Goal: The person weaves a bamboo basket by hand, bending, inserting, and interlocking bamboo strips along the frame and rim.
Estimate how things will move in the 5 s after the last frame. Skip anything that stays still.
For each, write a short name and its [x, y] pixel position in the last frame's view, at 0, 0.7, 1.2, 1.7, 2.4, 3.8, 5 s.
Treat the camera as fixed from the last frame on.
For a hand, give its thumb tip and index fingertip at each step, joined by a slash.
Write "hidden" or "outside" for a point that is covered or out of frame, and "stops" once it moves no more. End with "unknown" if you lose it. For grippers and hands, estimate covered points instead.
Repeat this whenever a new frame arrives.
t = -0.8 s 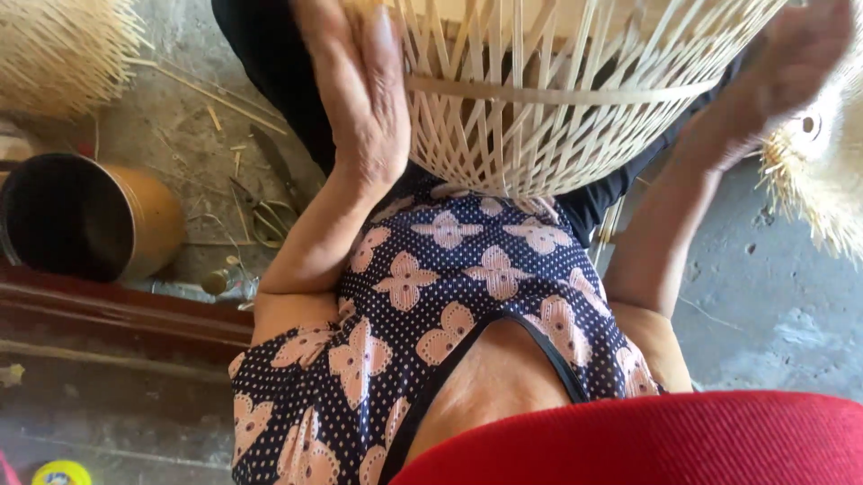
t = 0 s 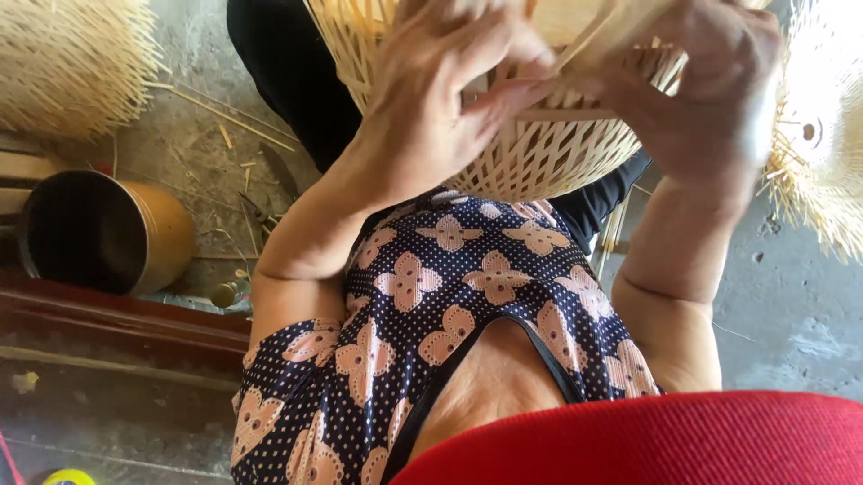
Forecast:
partly woven bamboo basket: [526, 88] [500, 73] [618, 51] [606, 38] [505, 46] [523, 57] [523, 60]
left hand: [546, 70]/[538, 62] [515, 80]/[535, 47] [550, 70]/[538, 49] [586, 60]/[584, 42] [504, 58]/[488, 21] [543, 66]/[526, 53] [506, 43]/[502, 37]
right hand: [576, 64]/[593, 57] [590, 56]/outside [618, 37]/[631, 10] [572, 44]/[592, 5] [531, 31]/[548, 23] [572, 40]/[590, 21] [592, 7]/outside

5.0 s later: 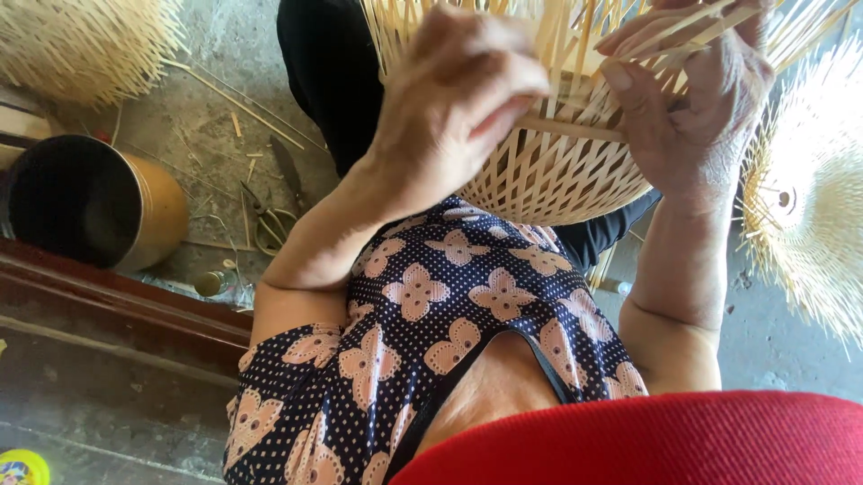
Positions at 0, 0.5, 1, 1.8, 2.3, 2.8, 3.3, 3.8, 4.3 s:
left hand: [537, 82]/[539, 78] [522, 85]/[532, 13] [542, 97]/[539, 69] [559, 116]/[538, 101] [569, 98]/[543, 84] [566, 111]/[571, 89] [558, 111]/[563, 101] [524, 99]/[517, 84] [525, 102]/[517, 94]
right hand: [625, 63]/[626, 46] [608, 68]/[619, 60] [594, 76]/[611, 64] [603, 73]/[617, 53] [594, 68]/[617, 88] [594, 80]/[615, 57] [583, 85]/[603, 49] [598, 69]/[612, 33] [578, 94]/[586, 46]

